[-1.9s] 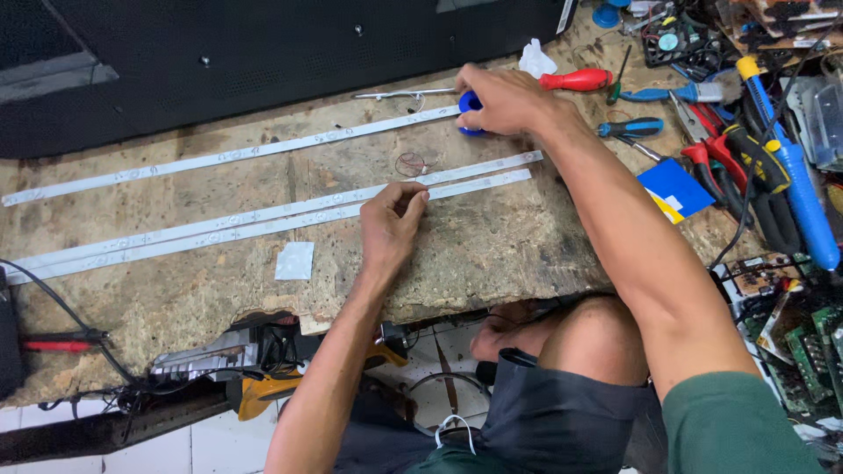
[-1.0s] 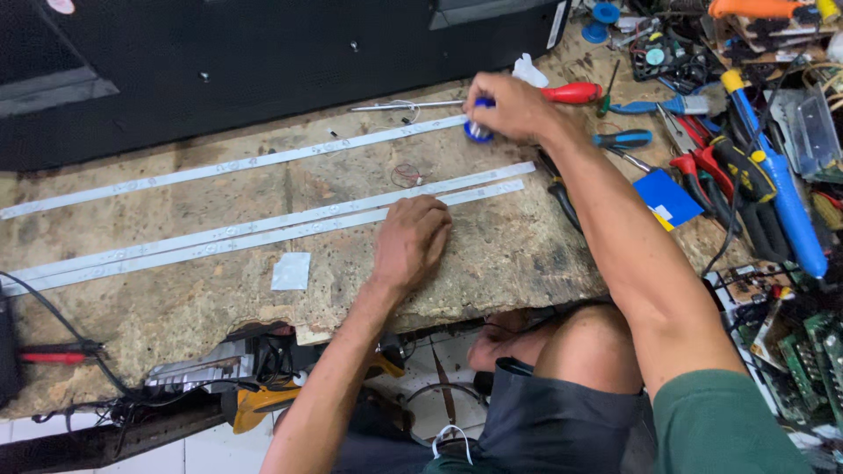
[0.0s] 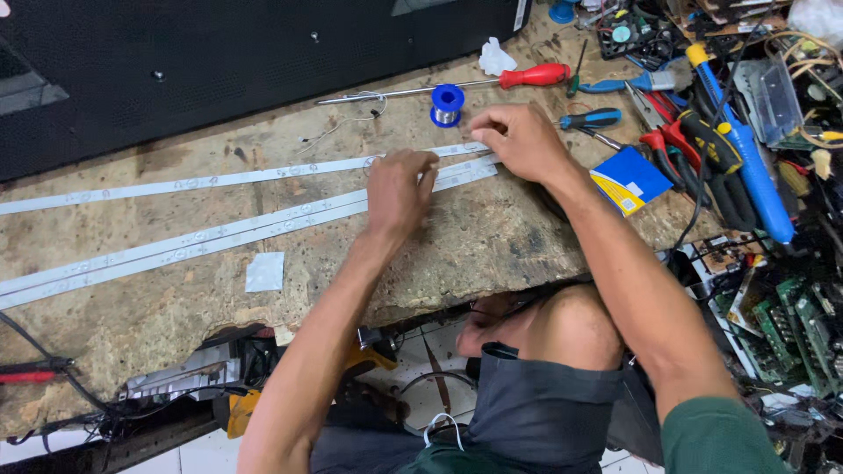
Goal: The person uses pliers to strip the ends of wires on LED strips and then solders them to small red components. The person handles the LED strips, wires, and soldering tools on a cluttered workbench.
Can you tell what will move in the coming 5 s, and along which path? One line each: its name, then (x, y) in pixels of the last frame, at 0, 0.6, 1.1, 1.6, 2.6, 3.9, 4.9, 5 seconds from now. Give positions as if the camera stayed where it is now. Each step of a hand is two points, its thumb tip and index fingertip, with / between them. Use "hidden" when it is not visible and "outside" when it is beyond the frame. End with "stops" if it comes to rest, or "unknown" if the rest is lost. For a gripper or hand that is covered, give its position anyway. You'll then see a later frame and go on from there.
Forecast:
small red component with thin wire: (384, 169) (384, 169) (384, 169) (380, 169) (365, 155) hidden hidden hidden
left hand: (434, 171)/(438, 166) (446, 158)/(449, 159) (454, 161)/(462, 141) (364, 160)/(378, 152) (364, 165)/(363, 157) (416, 189)/(417, 184) (472, 165)/(471, 163) (472, 166)/(471, 163)
right hand: (475, 132)/(465, 125) (526, 137)/(522, 130) (534, 175)/(538, 160) (527, 155)/(527, 143) (374, 144)/(377, 146) (428, 172)/(435, 174) (492, 161)/(492, 159) (494, 162)/(495, 158)

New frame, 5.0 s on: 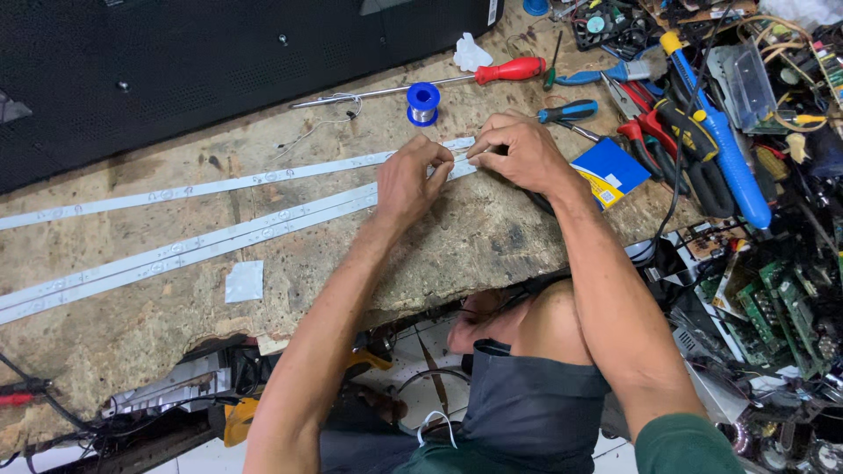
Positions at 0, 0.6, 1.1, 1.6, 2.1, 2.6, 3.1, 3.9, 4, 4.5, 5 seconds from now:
yellow and black cutting pliers: (540, 201) (540, 201) (540, 201) (540, 201) (540, 201) (540, 201) (540, 201) (520, 160) (524, 150) (439, 189) (440, 190)
left hand: (450, 166)/(449, 163) (463, 157)/(462, 156) (463, 163)/(460, 163) (459, 165)/(459, 163) (454, 162)/(456, 165) (453, 164)/(451, 167) (453, 166)/(452, 169) (432, 155)/(435, 150) (415, 158)/(418, 153) (385, 157)/(390, 152) (390, 159)/(394, 150)
right hand: (471, 161)/(472, 156) (488, 158)/(482, 149) (482, 157)/(477, 155) (483, 156)/(488, 153) (485, 155)/(488, 153) (484, 153)/(482, 152) (488, 153)/(484, 151) (517, 180)/(536, 177) (521, 162)/(544, 161) (433, 213)/(454, 209) (429, 212)/(455, 214)

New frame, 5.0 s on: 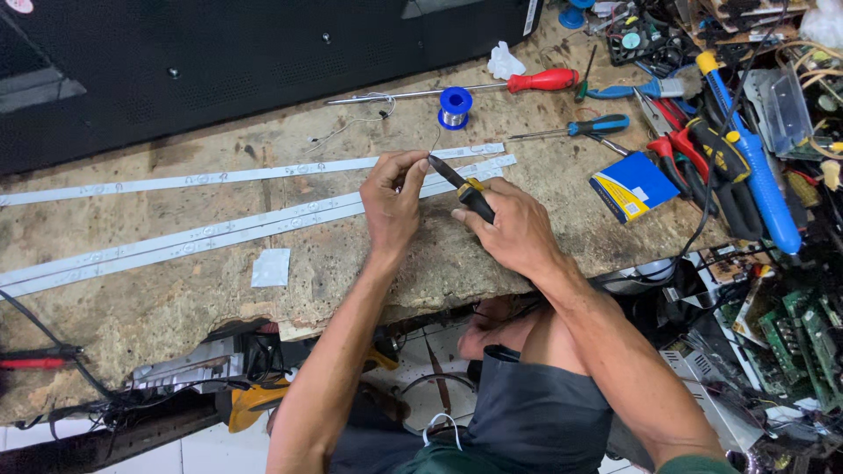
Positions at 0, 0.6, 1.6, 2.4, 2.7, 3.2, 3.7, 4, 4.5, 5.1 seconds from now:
yellow and black cutting pliers: (469, 191) (459, 207) (488, 196) (465, 183) (468, 182) (471, 182) (465, 215) (457, 220) stops
small red component with thin wire: hidden hidden (333, 148) (300, 187) stops
short piece of thin wire: hidden hidden hidden (443, 216) (447, 213) (452, 204) (410, 202) stops
left hand: (422, 158)/(427, 149) (421, 167)/(428, 167) (334, 153)/(337, 153) (440, 222)/(444, 224) (441, 219)/(449, 218) (448, 217)/(449, 210) (403, 206)/(406, 200) (404, 204)/(402, 196) stops
right hand: (456, 212)/(480, 216) (456, 226)/(475, 228) (478, 218)/(508, 221) (447, 212)/(452, 208) (454, 213)/(456, 212) (453, 210)/(453, 211) (461, 231)/(470, 235) (455, 243)/(470, 237) (452, 239)/(470, 238) (451, 243)/(475, 247)

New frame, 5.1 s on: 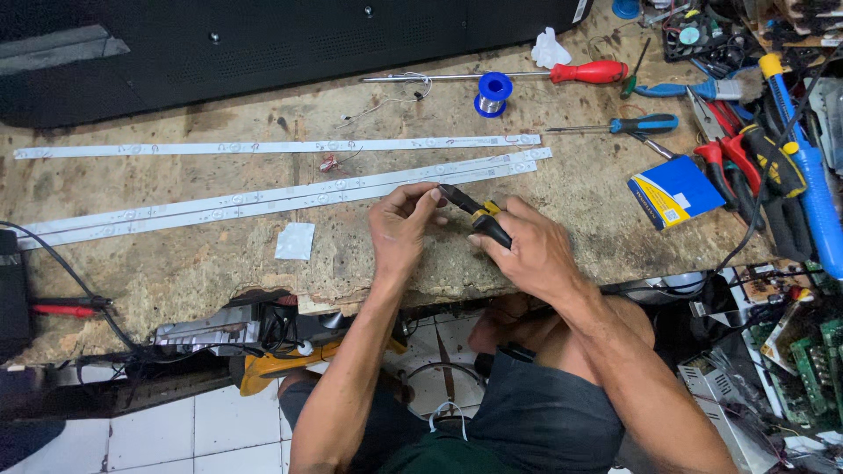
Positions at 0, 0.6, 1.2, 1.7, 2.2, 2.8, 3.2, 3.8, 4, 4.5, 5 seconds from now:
yellow and black cutting pliers: (483, 215) (485, 213) (486, 212) (489, 213) (490, 211) (490, 212) (490, 212) (508, 200) (496, 191) (486, 193) (492, 183)
short piece of thin wire: (439, 188) (439, 189) (439, 189) (442, 190) (442, 190) (443, 191) (444, 193) (450, 190) (453, 191) (459, 205) (473, 200)
left hand: (438, 192)/(437, 185) (439, 193)/(437, 185) (438, 192)/(436, 187) (440, 193)/(439, 188) (441, 194)/(439, 190) (442, 193)/(440, 188) (442, 198)/(445, 194) (438, 192)/(444, 191) (442, 191)/(447, 190) (452, 196)/(452, 192) (465, 218)/(469, 210)
right hand: (477, 235)/(501, 241) (479, 234)/(501, 242) (484, 227)/(505, 236) (489, 231)/(507, 238) (485, 232)/(505, 232) (491, 232)/(511, 235) (488, 230)/(508, 232) (491, 212)/(491, 226) (470, 225)/(475, 212) (467, 217)/(468, 212) (477, 209)/(479, 211)

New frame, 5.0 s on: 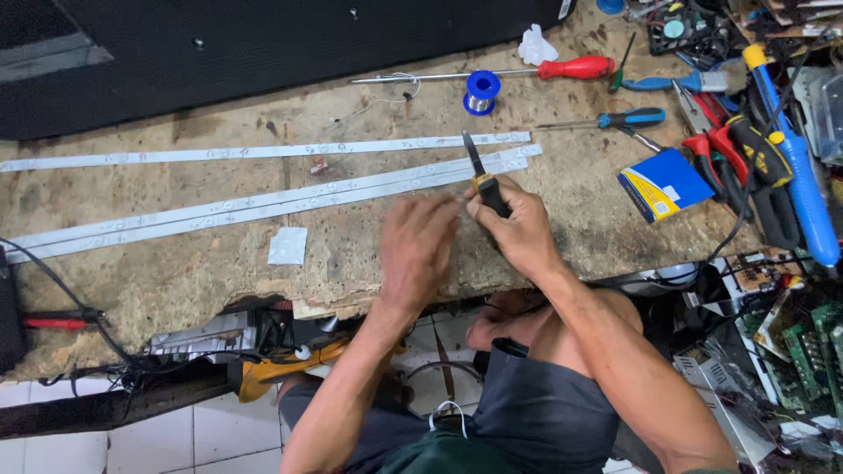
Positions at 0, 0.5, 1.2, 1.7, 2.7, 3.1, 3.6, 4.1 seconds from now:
yellow and black cutting pliers: (483, 182) (480, 186) (483, 198) (477, 205) stops
short piece of thin wire: (465, 199) (460, 203) (431, 190) (428, 187) (430, 186) stops
left hand: (457, 217)/(461, 209) (452, 209)/(452, 200) (424, 189)/(427, 180) (430, 191)/(427, 181) (426, 190)/(427, 182) (430, 192)/(430, 184) stops
right hand: (469, 207)/(471, 210) (464, 213)/(470, 212) (495, 228)/(490, 205) (486, 226)/(483, 220) (487, 225)/(493, 227) stops

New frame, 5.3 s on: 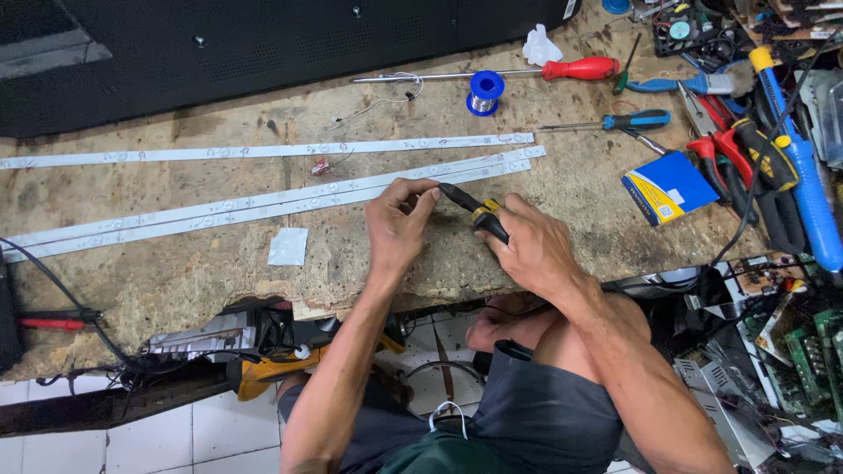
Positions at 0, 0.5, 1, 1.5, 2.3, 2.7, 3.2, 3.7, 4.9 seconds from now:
yellow and black cutting pliers: (483, 211) (484, 209) (481, 223) (491, 189) (478, 188) (483, 183) (498, 198) (481, 207) (481, 208)
short piece of thin wire: (439, 187) (439, 189) (443, 190) (441, 180) (462, 207) (465, 204) (444, 190) (435, 187) (435, 186)
left hand: (436, 191)/(435, 184) (437, 193)/(441, 190) (439, 190)/(443, 191) (435, 184)/(437, 179) (458, 213)/(464, 207) (460, 211)/(463, 208) (432, 195)/(437, 186) (436, 190)/(434, 184) (435, 188)/(434, 181)
right hand: (481, 233)/(499, 233) (481, 230)/(499, 228) (474, 239)/(470, 249) (470, 219)/(473, 209) (462, 218)/(468, 214) (464, 209)/(466, 207) (486, 225)/(495, 218) (473, 228)/(491, 227) (474, 230)/(494, 228)

